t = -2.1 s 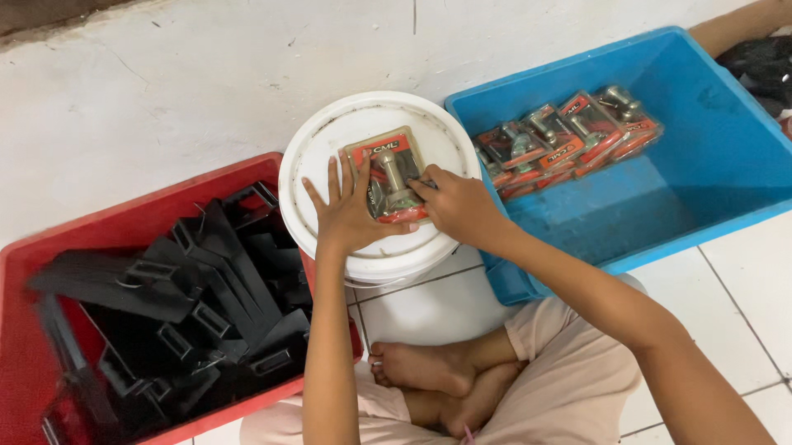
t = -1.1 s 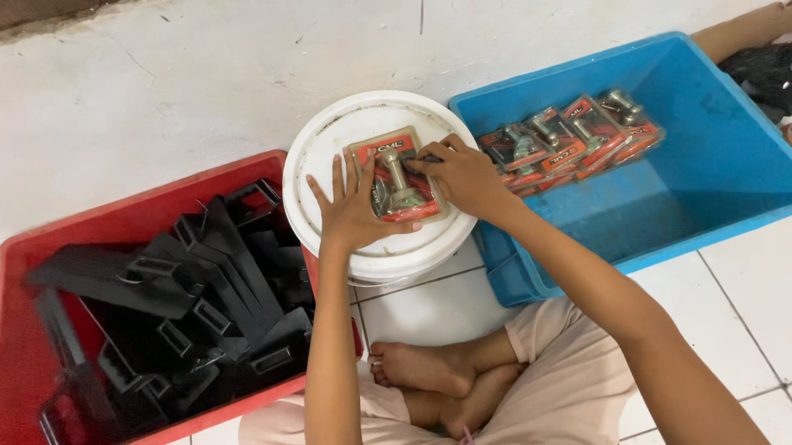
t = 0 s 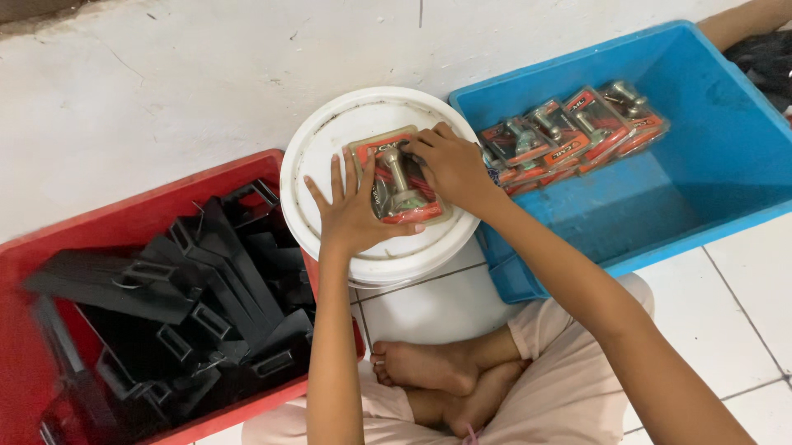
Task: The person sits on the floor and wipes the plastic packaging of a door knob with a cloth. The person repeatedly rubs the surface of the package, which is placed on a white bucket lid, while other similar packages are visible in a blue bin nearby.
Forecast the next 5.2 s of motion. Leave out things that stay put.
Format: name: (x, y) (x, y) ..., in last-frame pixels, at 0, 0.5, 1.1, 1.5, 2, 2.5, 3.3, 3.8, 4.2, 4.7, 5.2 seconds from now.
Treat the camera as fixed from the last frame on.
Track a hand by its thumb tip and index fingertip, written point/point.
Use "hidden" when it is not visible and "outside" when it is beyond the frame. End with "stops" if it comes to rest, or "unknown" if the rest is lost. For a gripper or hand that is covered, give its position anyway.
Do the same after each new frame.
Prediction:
dark patterned cloth: (418, 156) (425, 166) (487, 178) (432, 187) (426, 161) (436, 186) (436, 192) (478, 154) (471, 149) (476, 165) (425, 178)
right hand: (417, 156)/(409, 156) (434, 173)/(418, 159) (427, 167)/(407, 161) (443, 193)/(419, 186) (433, 176)/(409, 164) (434, 193)/(419, 187) (437, 196)/(423, 189) (415, 151)/(403, 147) (405, 152)/(390, 152) (397, 152)/(399, 151) (425, 185)/(417, 182)

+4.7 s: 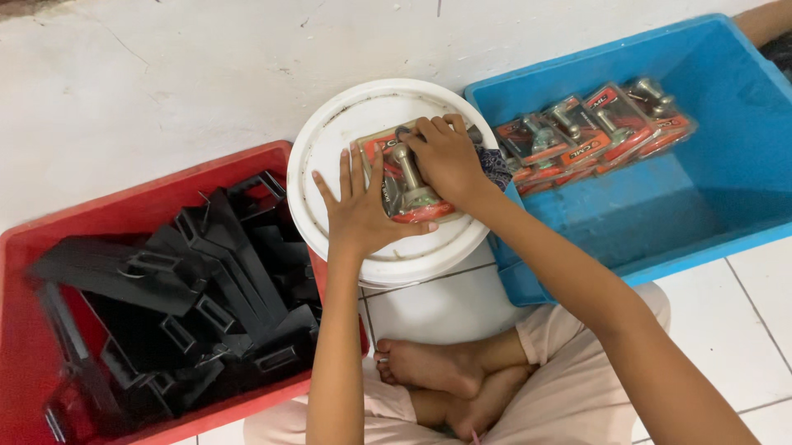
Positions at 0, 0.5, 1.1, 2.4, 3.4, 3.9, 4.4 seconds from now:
dark patterned cloth: (491, 164) (437, 176) (437, 165) (430, 159) (421, 137) (433, 164) (495, 152)
right hand: (409, 147)/(411, 147) (437, 184)/(428, 180) (441, 170)/(428, 165) (429, 165)/(425, 157) (424, 140)/(416, 137) (441, 168)/(430, 162) (428, 140)/(415, 138)

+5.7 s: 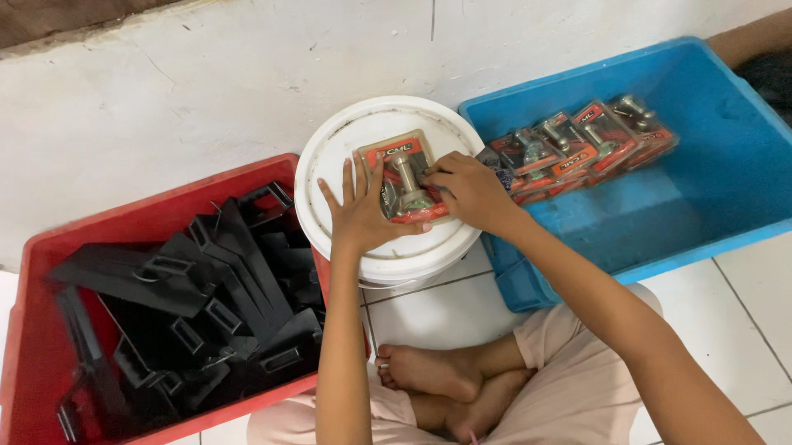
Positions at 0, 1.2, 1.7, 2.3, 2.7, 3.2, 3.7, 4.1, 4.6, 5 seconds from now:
right hand: (442, 186)/(430, 189) (431, 173)/(424, 169) (434, 165)/(419, 158) (432, 167)/(419, 160) (430, 161)/(416, 154) (428, 163)/(418, 160) (425, 156)/(409, 153) (425, 155)/(406, 145) (434, 180)/(424, 175) (430, 157)/(412, 150)

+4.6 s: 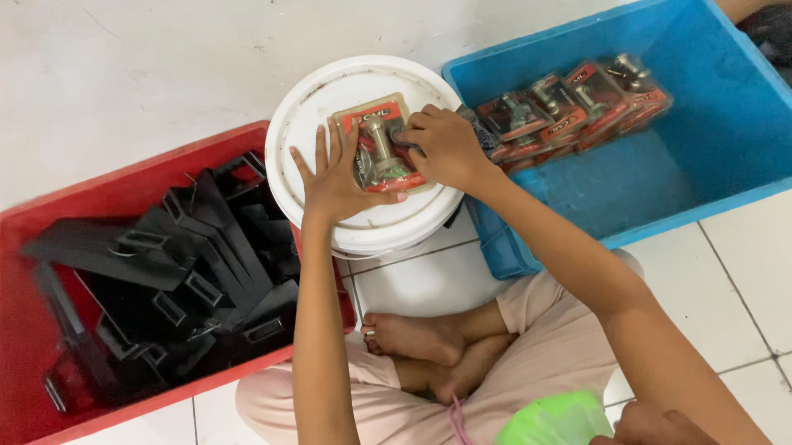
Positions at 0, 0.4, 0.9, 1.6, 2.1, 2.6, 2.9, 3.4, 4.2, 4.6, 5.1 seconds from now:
dark patterned cloth: (480, 133) (480, 131) (478, 128) (478, 130) (476, 128) (479, 131) (477, 129) (478, 130) (416, 134) (476, 126) (476, 127)
right hand: (413, 145)/(402, 140) (409, 120)/(389, 113) (403, 126)/(398, 125) (406, 121)/(389, 109) (404, 124)/(391, 116) (396, 121)/(392, 116) (394, 116)/(390, 109) (395, 118)/(393, 114) (405, 131)/(397, 125) (395, 109)/(392, 105) (398, 119)/(391, 113)

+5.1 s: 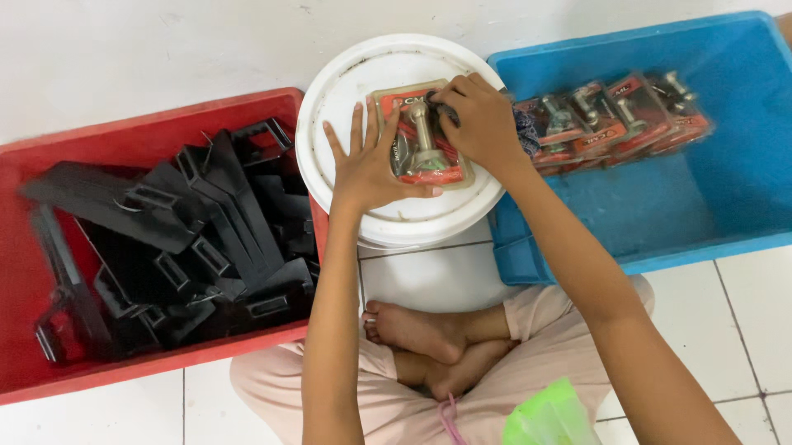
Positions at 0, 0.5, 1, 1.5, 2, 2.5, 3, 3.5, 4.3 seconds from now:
dark patterned cloth: (523, 127) (522, 128) (461, 141) (444, 95) (456, 120) (518, 130) (515, 115) (520, 123) (448, 111)
right hand: (441, 106)/(435, 99) (441, 112)/(441, 106) (452, 144)/(449, 135) (447, 110)/(437, 101) (455, 127)/(446, 116) (454, 135)/(437, 123) (448, 118)/(434, 110) (458, 132)/(436, 124) (456, 129)/(438, 121)

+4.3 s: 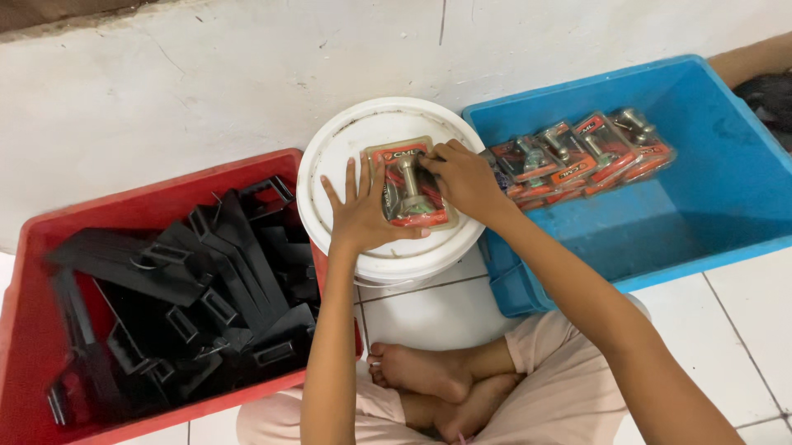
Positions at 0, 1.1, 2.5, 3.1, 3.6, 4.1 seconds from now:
dark patterned cloth: (431, 161) (442, 185) (437, 179) (438, 176) (447, 180) (424, 149)
right hand: (439, 175)/(423, 170) (437, 191)/(434, 177) (435, 188)/(428, 169) (437, 188)/(428, 169) (436, 190)/(434, 177) (423, 153)/(415, 147)

